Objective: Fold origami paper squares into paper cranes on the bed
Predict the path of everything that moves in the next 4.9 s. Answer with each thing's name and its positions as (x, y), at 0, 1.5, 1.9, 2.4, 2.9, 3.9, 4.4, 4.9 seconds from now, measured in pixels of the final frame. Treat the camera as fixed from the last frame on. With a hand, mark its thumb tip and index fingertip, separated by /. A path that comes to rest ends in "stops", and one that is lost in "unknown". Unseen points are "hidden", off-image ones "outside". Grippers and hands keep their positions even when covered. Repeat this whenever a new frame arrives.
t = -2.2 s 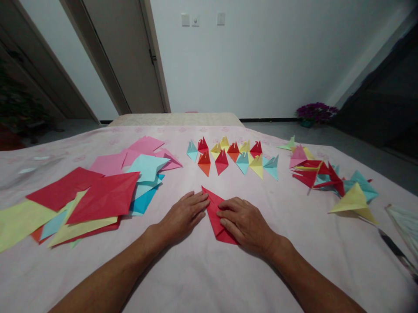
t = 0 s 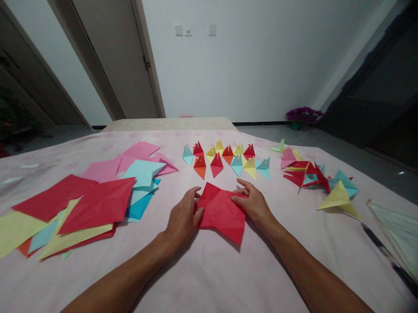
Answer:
red origami paper square: (221, 213) (223, 216) (220, 219) (217, 220) (217, 221) (214, 218) (217, 215) (215, 210)
left hand: (202, 207)/(202, 190) (215, 218)/(216, 199) (211, 211)/(211, 195) (208, 204)/(210, 190) (210, 204)/(211, 192) (189, 205)/(196, 208) (201, 207)/(203, 209) (204, 208)/(207, 204)
right hand: (232, 195)/(237, 179) (230, 200)/(225, 192) (229, 205)/(216, 196) (233, 213)/(215, 203) (232, 215)/(215, 204) (220, 208)/(212, 206) (218, 211)/(209, 205) (220, 219)/(211, 214)

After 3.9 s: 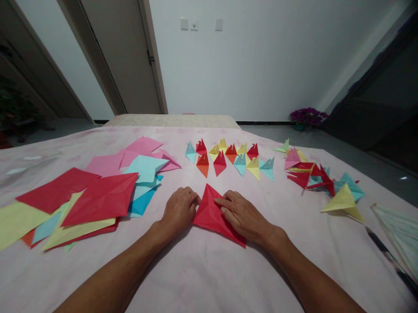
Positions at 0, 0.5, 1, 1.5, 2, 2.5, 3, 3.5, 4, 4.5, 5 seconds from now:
red origami paper square: (216, 217) (219, 214) (218, 208) (220, 215) (221, 216) (222, 220) (228, 220) (233, 224) (225, 207) (222, 212) (220, 204)
left hand: (192, 202)/(198, 206) (204, 205)/(206, 207) (207, 206)/(210, 202) (215, 217)/(215, 201) (217, 223)/(217, 205) (223, 217)/(220, 192) (219, 206)/(214, 185) (220, 202)/(217, 202) (213, 195)/(209, 202) (215, 194)/(209, 203) (211, 189)/(207, 194)
right hand: (223, 207)/(215, 204) (221, 210)/(211, 203) (223, 218)/(213, 212) (224, 225)/(222, 225) (231, 216)/(220, 216) (229, 217)/(223, 222) (245, 220)/(229, 204) (231, 201)/(227, 202) (235, 199)/(231, 191) (232, 202)/(228, 196) (235, 193)/(242, 175)

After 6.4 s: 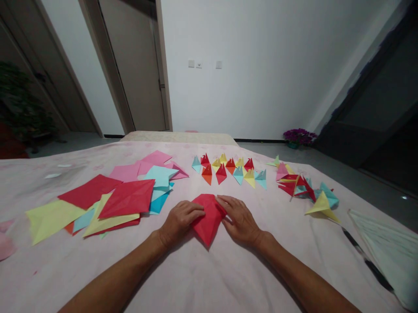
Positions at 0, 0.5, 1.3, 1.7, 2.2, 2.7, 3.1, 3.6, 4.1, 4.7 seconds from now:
red origami paper square: (208, 217) (208, 209) (205, 208) (205, 199) (203, 197) (204, 199) (206, 190) (211, 210) (211, 209) (215, 203)
left hand: (199, 220)/(205, 216) (197, 204)/(205, 199) (190, 212)/(197, 207) (190, 202)/(185, 206) (203, 217)/(211, 205) (196, 211)/(195, 194) (192, 195)/(192, 191) (201, 213)/(205, 200) (202, 213)/(202, 201) (197, 204)/(191, 191)
right hand: (226, 219)/(217, 199) (214, 207)/(207, 199) (221, 209)/(214, 208) (219, 201)/(221, 205) (219, 201)/(218, 198) (219, 206)/(217, 194) (223, 193)/(223, 181) unknown

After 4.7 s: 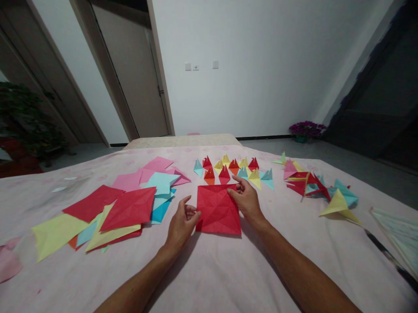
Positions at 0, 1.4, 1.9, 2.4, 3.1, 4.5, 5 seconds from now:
red origami paper square: (218, 210) (204, 215) (210, 215) (212, 215) (209, 212) (208, 206) (209, 209)
left hand: (199, 211)/(192, 197) (207, 218)/(202, 204) (212, 219)/(204, 204) (213, 223)/(208, 206) (208, 215)/(205, 203) (202, 206)/(201, 201) (203, 208)/(202, 203)
right hand: (228, 189)/(232, 177) (215, 203)/(213, 194) (217, 201)/(219, 191) (217, 200)/(221, 182) (216, 202)/(212, 191) (213, 215)/(210, 208) (216, 200)/(211, 199)

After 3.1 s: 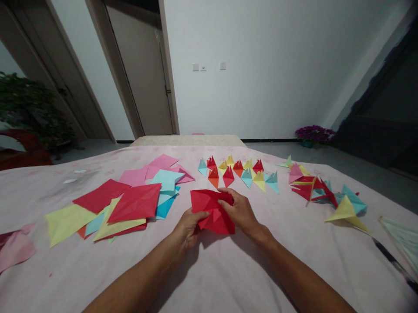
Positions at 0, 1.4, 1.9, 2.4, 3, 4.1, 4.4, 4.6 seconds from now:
red origami paper square: (213, 210) (213, 204) (213, 208) (209, 204) (205, 202) (215, 211) (216, 209) (216, 207)
left hand: (213, 213)/(210, 201) (206, 204)/(205, 199) (207, 206)/(206, 201) (209, 206)/(206, 201) (207, 204)/(206, 199) (207, 212)/(211, 199) (206, 209)/(208, 204) (205, 208)/(207, 203)
right hand: (221, 201)/(217, 190) (217, 213)/(214, 207) (221, 199)/(215, 198) (220, 201)/(211, 190) (218, 209)/(210, 199) (218, 203)/(217, 192) (220, 202)/(220, 191) (221, 202)/(220, 191)

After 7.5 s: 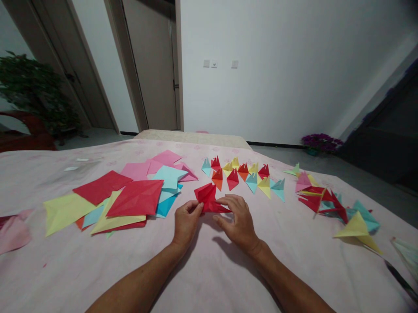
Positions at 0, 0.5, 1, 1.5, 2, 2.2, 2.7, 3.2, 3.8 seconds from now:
red origami paper square: (209, 200) (210, 200) (213, 202) (211, 200) (219, 206) (220, 205) (215, 201) (216, 202) (219, 208)
left hand: (205, 204)/(205, 206) (206, 205)/(207, 208) (207, 209)/(208, 210) (208, 205)/(208, 206) (214, 209)/(216, 212) (217, 212)/(216, 215) (210, 205)/(211, 201) (212, 208)/(214, 204) (214, 212)/(216, 206)
right hand: (215, 215)/(217, 204) (216, 212)/(215, 212) (213, 213)/(214, 211) (217, 209)/(219, 198) (222, 203)/(223, 204) (223, 203)/(225, 206) (218, 210)/(224, 201) (221, 208)/(221, 208) (217, 211)/(219, 206)

